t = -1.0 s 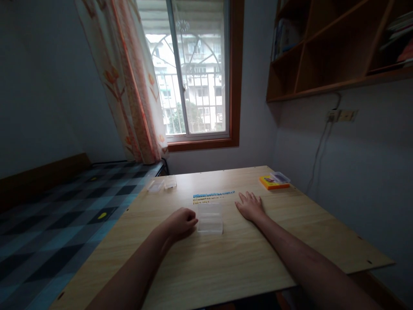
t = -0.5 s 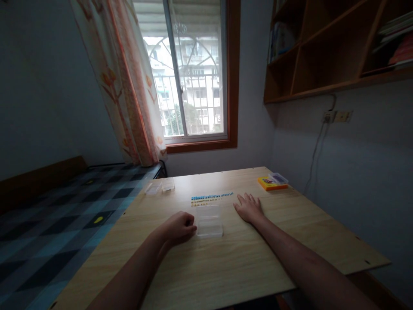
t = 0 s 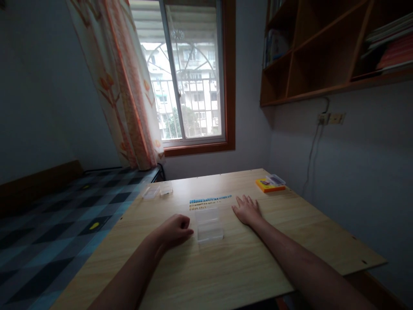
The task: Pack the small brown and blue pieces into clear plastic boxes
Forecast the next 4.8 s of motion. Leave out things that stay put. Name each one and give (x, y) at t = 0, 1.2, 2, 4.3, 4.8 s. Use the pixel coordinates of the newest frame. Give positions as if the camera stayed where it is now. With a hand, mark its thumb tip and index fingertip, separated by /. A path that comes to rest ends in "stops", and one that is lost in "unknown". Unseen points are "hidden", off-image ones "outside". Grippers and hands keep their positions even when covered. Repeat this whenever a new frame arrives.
left hand: (191, 231)/(182, 232) (171, 204)/(170, 206) (168, 204)/(168, 206) (169, 208)/(165, 206) (185, 204)/(183, 199)

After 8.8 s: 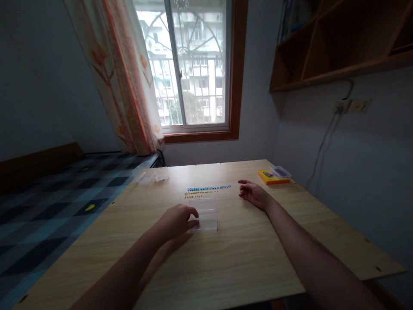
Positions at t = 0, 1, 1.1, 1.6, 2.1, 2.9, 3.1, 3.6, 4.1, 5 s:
left hand: (197, 222)/(197, 222) (193, 209)/(199, 203) (193, 210)/(198, 196) (194, 208)/(197, 206) (200, 229)/(204, 213) (201, 253)/(206, 210) stops
right hand: (242, 180)/(239, 182) (214, 233)/(206, 237) (214, 235)/(206, 239) (215, 236)/(205, 240) (215, 240)/(205, 240) (216, 238)/(205, 243) (213, 238)/(208, 244) (208, 237)/(209, 241) (208, 236)/(209, 240) (210, 232)/(204, 234)

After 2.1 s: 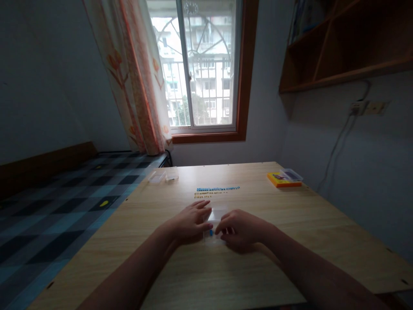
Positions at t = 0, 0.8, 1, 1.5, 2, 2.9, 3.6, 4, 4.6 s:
left hand: (211, 228)/(214, 212) (212, 252)/(216, 210) stops
right hand: (226, 239)/(217, 239) (228, 238)/(216, 242) (224, 237)/(219, 243) (220, 236)/(220, 241) (219, 236)/(220, 239) (221, 231)/(215, 233) (251, 187)/(244, 187) stops

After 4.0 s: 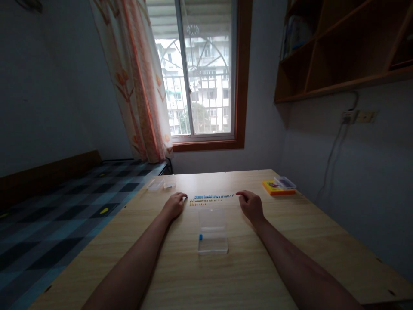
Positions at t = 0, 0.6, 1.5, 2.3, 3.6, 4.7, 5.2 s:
small blue piece: (187, 198) hidden hidden (208, 247) (206, 237) stops
left hand: (189, 199)/(189, 195) (186, 198)/(185, 193) (203, 240)/(208, 238) (201, 235)/(192, 241) (204, 240)/(196, 244) (203, 241)/(196, 244) (192, 214)/(192, 212)
right hand: (242, 196)/(236, 196) (244, 195)/(237, 194) (231, 213)/(222, 214) (222, 246)/(208, 250) (214, 239)/(215, 245) (214, 239)/(214, 246) (230, 212)/(222, 213)

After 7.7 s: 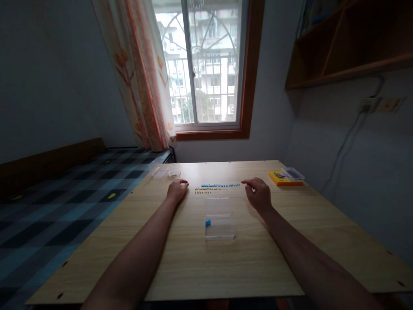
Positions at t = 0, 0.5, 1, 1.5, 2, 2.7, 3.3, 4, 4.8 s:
small blue piece: hidden hidden (209, 222) (213, 230) (214, 232) (215, 224) stops
right hand: (249, 185)/(242, 184) (247, 187)/(239, 187) (230, 212)/(221, 213) (229, 229)/(220, 233) (227, 238)/(215, 239) (226, 231)/(216, 229) (225, 229)/(218, 229) (224, 229)/(218, 229) (239, 206)/(228, 205)

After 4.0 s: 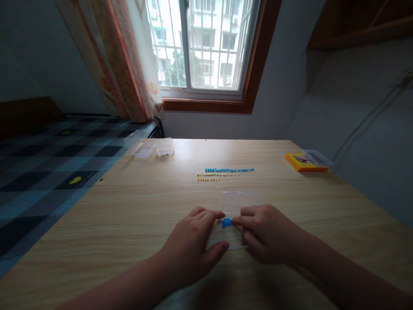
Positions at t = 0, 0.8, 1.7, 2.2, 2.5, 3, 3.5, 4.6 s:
small blue piece: (206, 171) (206, 171) (206, 171) (205, 170) (205, 171) (208, 152) (244, 233) hidden
left hand: (221, 245)/(225, 221) (211, 215)/(199, 230) (201, 203)/(191, 220) (201, 201)/(192, 218) (202, 202)/(192, 218) (203, 204)/(193, 220) (215, 219)/(203, 232) (220, 243)/(223, 225)
right hand: (247, 235)/(236, 233) (281, 209)/(264, 208) (208, 167)/(209, 166) (205, 170)/(206, 166) (204, 169)/(206, 165) (211, 152)/(209, 153) (252, 232)/(246, 241) (248, 232)/(249, 240)

